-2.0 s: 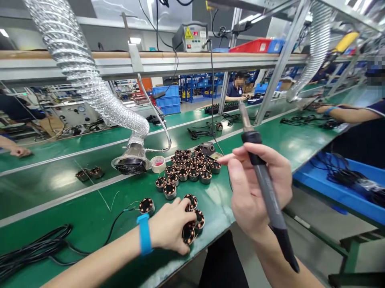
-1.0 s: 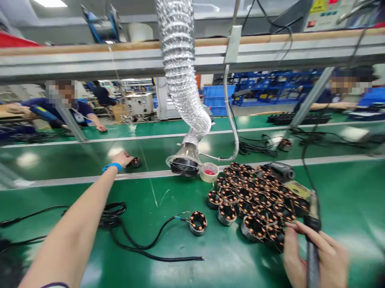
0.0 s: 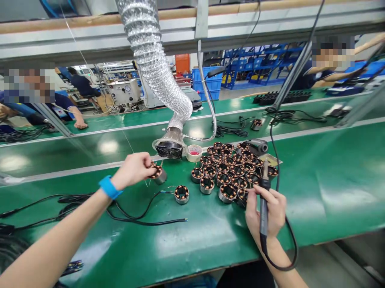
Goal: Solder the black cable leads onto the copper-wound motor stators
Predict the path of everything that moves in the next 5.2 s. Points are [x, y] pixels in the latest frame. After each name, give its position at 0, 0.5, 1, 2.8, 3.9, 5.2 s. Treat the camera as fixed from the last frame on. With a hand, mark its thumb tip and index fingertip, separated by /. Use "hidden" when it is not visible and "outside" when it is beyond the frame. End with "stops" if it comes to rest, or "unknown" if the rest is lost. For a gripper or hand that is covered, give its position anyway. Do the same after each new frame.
soldering iron: [264, 208] [267, 215] [187, 198] hidden [198, 191] hidden
pair of copper-wound stators: [158, 173] [179, 167] [181, 170] stops
black cable: [81, 200] [81, 200] [80, 200] [88, 186] stops
left hand: [153, 169]/[147, 168] [178, 171]/[175, 172] [168, 187]/[165, 193] [165, 187]/[164, 196] stops
right hand: [249, 191]/[254, 186] [256, 197]/[256, 189] [183, 189]/[169, 181] unknown

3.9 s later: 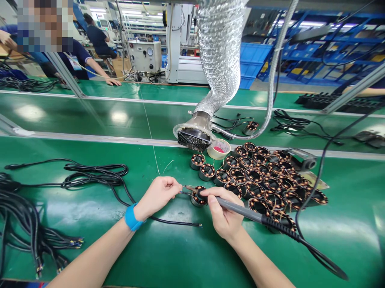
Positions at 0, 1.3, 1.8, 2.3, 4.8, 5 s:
soldering iron: [236, 209] hidden hidden [242, 211] [234, 212] [234, 221]
black cable: [96, 171] [95, 171] [96, 170] [96, 170] [95, 180] [95, 180]

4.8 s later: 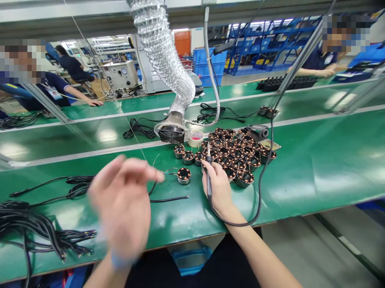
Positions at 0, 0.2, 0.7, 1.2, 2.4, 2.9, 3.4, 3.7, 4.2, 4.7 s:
soldering iron: [209, 178] [209, 183] [218, 211] [213, 205] [209, 202] [210, 203] [210, 201] [211, 197] [194, 197] [190, 204]
copper-wound stator: hidden hidden [205, 198] [201, 195] [196, 194] [196, 194] [196, 192] [197, 189] [181, 189] [180, 190]
black cable: [78, 192] [78, 192] [91, 187] [91, 187] [93, 186] [92, 187] [91, 186] [90, 187] stops
thin solder wire: [140, 148] [140, 148] [140, 148] [150, 152] [160, 152] [158, 155] [152, 155] stops
right hand: [207, 173]/[202, 161] [204, 176]/[201, 164] [201, 206]/[208, 190] [199, 200]/[204, 185] [196, 199]/[199, 183] [196, 198]/[199, 183] [196, 197]/[199, 182] [196, 193]/[198, 179] [181, 193]/[182, 181] [175, 198]/[175, 184]

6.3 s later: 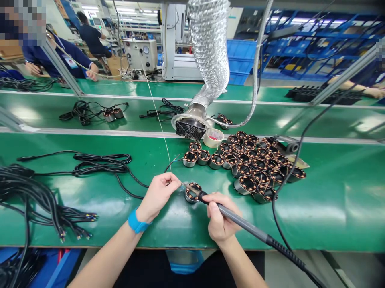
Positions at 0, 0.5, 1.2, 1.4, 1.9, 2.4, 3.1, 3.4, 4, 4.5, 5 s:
soldering iron: [232, 216] [238, 217] [230, 215] [218, 209] [198, 201] [200, 206] [207, 200] [209, 201] [238, 233] [240, 228] [238, 224]
left hand: [182, 181]/[179, 187] [182, 181]/[179, 187] [183, 181]/[179, 187] [183, 181]/[180, 187] [184, 189]/[183, 196] stops
right hand: [211, 203]/[203, 199] [219, 204]/[209, 200] [212, 201]/[205, 193] [204, 195]/[200, 185] [192, 191]/[185, 179] [193, 194]/[189, 183] [194, 191]/[197, 179] [195, 190]/[200, 179] [222, 216]/[211, 212] [224, 213]/[212, 209] [222, 208]/[214, 203]

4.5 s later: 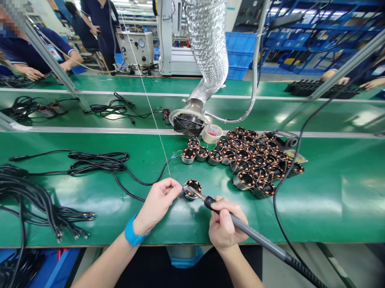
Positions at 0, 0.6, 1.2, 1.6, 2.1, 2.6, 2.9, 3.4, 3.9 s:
soldering iron: [239, 224] [237, 220] [197, 204] [201, 208] [206, 210] [211, 204] [212, 204] [213, 208] [236, 244]
right hand: [223, 209]/[211, 206] [221, 205]/[213, 200] [191, 192]/[185, 182] [194, 194]/[188, 185] [193, 195]/[193, 186] [197, 191]/[201, 181] [197, 192]/[202, 182] [200, 196]/[203, 184] [221, 227]/[211, 224]

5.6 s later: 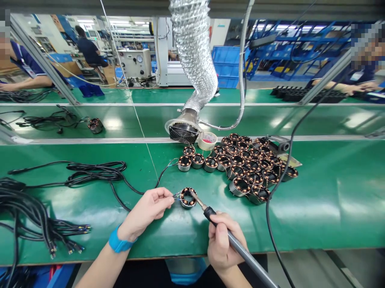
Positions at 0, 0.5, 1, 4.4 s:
soldering iron: [236, 244] [234, 245] [231, 240] [230, 217]
thin solder wire: [150, 156] [150, 156] [150, 156] [163, 129]
left hand: [178, 197]/[174, 202] [178, 194]/[177, 201] [175, 187]/[179, 193] [162, 141]/[161, 144]
right hand: [219, 224]/[211, 218] [217, 224]/[208, 218] [215, 221]/[207, 214] [221, 205]/[220, 194]

